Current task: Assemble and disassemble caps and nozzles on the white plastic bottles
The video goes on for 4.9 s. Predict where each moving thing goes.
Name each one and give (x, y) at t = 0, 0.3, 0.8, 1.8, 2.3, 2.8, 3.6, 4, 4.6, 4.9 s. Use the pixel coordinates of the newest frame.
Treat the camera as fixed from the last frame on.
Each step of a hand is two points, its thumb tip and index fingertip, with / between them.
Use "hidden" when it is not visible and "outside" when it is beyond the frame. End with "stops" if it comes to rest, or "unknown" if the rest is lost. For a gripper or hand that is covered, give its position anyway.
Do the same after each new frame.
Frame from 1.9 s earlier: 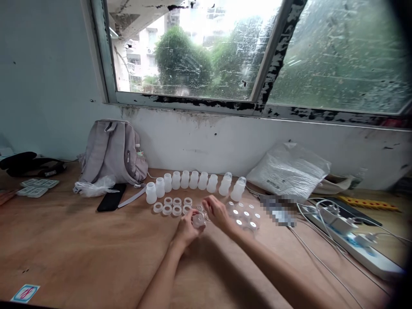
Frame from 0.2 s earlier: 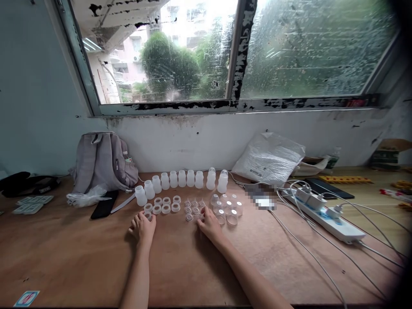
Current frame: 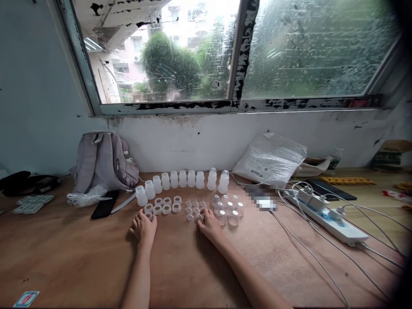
white plastic bottle: (212, 182) (212, 182) (212, 182) (211, 181) (212, 183) (203, 207) (195, 232) (194, 236) (166, 231) (177, 205)
white screw ring: (213, 174) (213, 174) (213, 174) (212, 174) (214, 188) (217, 206) (209, 227) (210, 230) (176, 214) (175, 191)
clear silicone nozzle: (213, 170) (213, 170) (213, 170) hidden hidden (223, 206) hidden hidden (179, 207) (175, 184)
clear dome cap: (213, 171) (213, 171) (213, 171) (213, 171) (217, 185) (223, 206) (215, 224) (217, 228) (253, 201) (251, 196)
left hand: (151, 215)/(143, 210) (153, 215)/(149, 207) (152, 216)/(151, 208) (166, 213)/(168, 207) (167, 213)/(171, 208) (184, 222)/(180, 207) (196, 239)/(194, 229) (198, 238)/(196, 241) (165, 223)/(174, 231) (178, 206)/(182, 205)
right hand: (201, 220)/(200, 215) (200, 219)/(198, 216) (200, 219)/(199, 216) (209, 181)/(211, 171) (212, 179)/(214, 173) (223, 201)/(224, 198) (210, 213)/(211, 225) (214, 218)/(214, 229) (250, 197)/(249, 197) (245, 194)/(248, 191)

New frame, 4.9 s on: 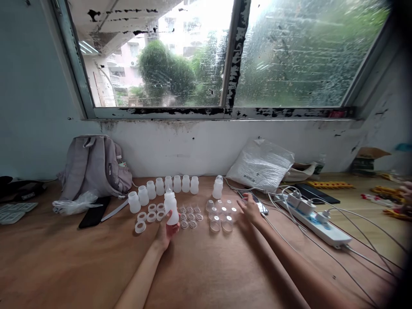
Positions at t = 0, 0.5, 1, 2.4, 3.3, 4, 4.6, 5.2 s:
white plastic bottle: (171, 211) (163, 212) (184, 223) (182, 229) (166, 211) (182, 212) (183, 213) (203, 191)
white screw ring: (169, 197) (159, 199) (193, 213) (193, 214) (186, 239) (182, 239) stops
clear silicone nozzle: (169, 190) (157, 192) hidden (197, 209) (186, 230) (182, 236) stops
left hand: (172, 212)/(176, 211) (165, 211)/(168, 209) (188, 228)/(185, 219) (180, 224)/(192, 233) (172, 213)/(171, 208) (182, 222)/(177, 207) (180, 223)/(176, 207) (186, 230)/(185, 230)
right hand: (238, 200)/(241, 196) (233, 191)/(232, 190) (189, 207)/(195, 215) (199, 204)/(199, 209) (182, 229)/(185, 230) (194, 209)/(193, 207) (196, 208)/(196, 209) (206, 186)/(205, 186)

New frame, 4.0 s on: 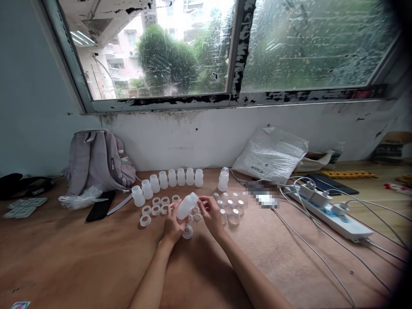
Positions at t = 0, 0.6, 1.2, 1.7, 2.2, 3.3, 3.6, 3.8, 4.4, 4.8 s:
white plastic bottle: (187, 206) (188, 206) (209, 184) (207, 180) stops
white screw ring: (187, 232) (187, 232) (188, 234) (187, 231) (188, 229) (192, 220) (192, 220) (192, 221) (189, 219) (173, 212)
clear silicone nozzle: (187, 228) (187, 228) (188, 228) (187, 225) (188, 225) (193, 219) (193, 219) (194, 221) (197, 220) (206, 215)
left hand: (187, 215)/(182, 201) (185, 217)/(180, 201) (191, 224)/(191, 223) (191, 223)/(189, 223) (192, 228)/(190, 223) (192, 221)/(192, 214) (192, 221)/(193, 215) (192, 221)/(193, 215) (191, 219)/(191, 215) (179, 211)/(178, 209)
right hand: (199, 202)/(198, 200) (201, 202)/(201, 202) (211, 178)/(210, 179) (208, 174)/(208, 174) (200, 207)/(198, 206) (193, 225)/(194, 217) (192, 228)/(195, 220) (192, 228)/(194, 222) (193, 226)/(199, 222) (202, 218)/(203, 213)

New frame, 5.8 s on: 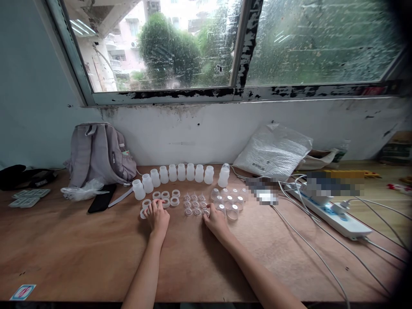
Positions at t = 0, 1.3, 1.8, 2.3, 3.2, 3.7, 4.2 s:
white plastic bottle: (223, 179) (223, 177) (202, 197) (195, 218) (194, 229) (200, 220) (191, 214)
white screw ring: (225, 170) (227, 170) (217, 193) (207, 212) (207, 218) (211, 216) (201, 207)
clear silicone nozzle: (226, 166) hidden (224, 190) hidden hidden (216, 214) (207, 205)
clear dome cap: (226, 167) (228, 166) (224, 190) (211, 211) (216, 213) (224, 207) hidden
left hand: (161, 211)/(165, 203) (171, 209)/(175, 201) (188, 213)/(179, 198) (199, 225)/(196, 208) (200, 225)/(201, 231) (204, 230)/(201, 215) (195, 221)/(191, 207)
right hand: (207, 214)/(207, 208) (224, 171)/(227, 164) (219, 191)/(222, 185) (202, 209)/(205, 206) (206, 209)/(209, 210) (217, 202)/(219, 204) unknown

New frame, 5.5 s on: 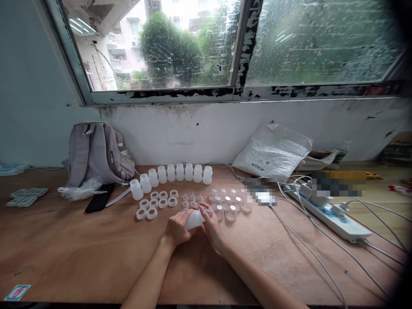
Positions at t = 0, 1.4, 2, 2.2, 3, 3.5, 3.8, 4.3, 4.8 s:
white plastic bottle: (194, 220) (200, 229) (196, 226) (190, 221) (195, 226) (196, 226) (195, 226) (183, 206) (184, 207)
white screw ring: (204, 214) (208, 217) (205, 211) (196, 204) (205, 210) (206, 210) (207, 203) (203, 212) (201, 224)
clear silicone nozzle: hidden hidden (209, 206) (199, 197) (209, 205) (211, 205) (211, 199) (205, 206) (201, 217)
left hand: (197, 226)/(195, 211) (208, 228)/(208, 226) (198, 220)/(204, 224) (190, 212)/(200, 215) (198, 218)/(205, 224) (198, 219)/(205, 224) (197, 217)/(204, 222) (179, 203)/(186, 202) (180, 204)/(186, 203)
right hand: (201, 209)/(199, 205) (204, 210)/(206, 213) (204, 209)/(202, 204) (207, 206)/(206, 202) (212, 201)/(212, 205) (214, 200)/(210, 200) (216, 198)/(212, 197) (206, 205)/(207, 207) (199, 216)/(203, 216)

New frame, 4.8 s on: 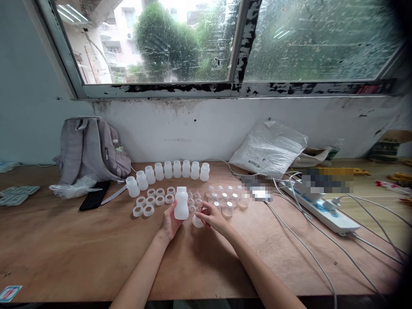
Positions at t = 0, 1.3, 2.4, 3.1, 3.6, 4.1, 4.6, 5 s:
white plastic bottle: (182, 204) (182, 205) (213, 185) (216, 175) stops
white screw ring: (198, 221) (198, 222) (197, 222) (197, 223) (196, 223) (195, 223) (192, 217) (188, 212)
clear silicone nozzle: (199, 214) (198, 217) (197, 219) (196, 219) (195, 219) (194, 220) (190, 213) (188, 210)
left hand: (177, 201)/(183, 200) (178, 201)/(184, 200) (194, 214)/(190, 205) (198, 223)/(198, 218) (196, 221)/(198, 219) (194, 219)/(196, 221) (187, 212)/(190, 212) (184, 208)/(187, 208)
right hand: (196, 212)/(201, 213) (197, 209)/(200, 214) (227, 185)/(226, 185) (218, 169)/(218, 171) (217, 168)/(217, 169) (216, 171)/(216, 164) (190, 215)/(187, 205) (188, 217)/(186, 207)

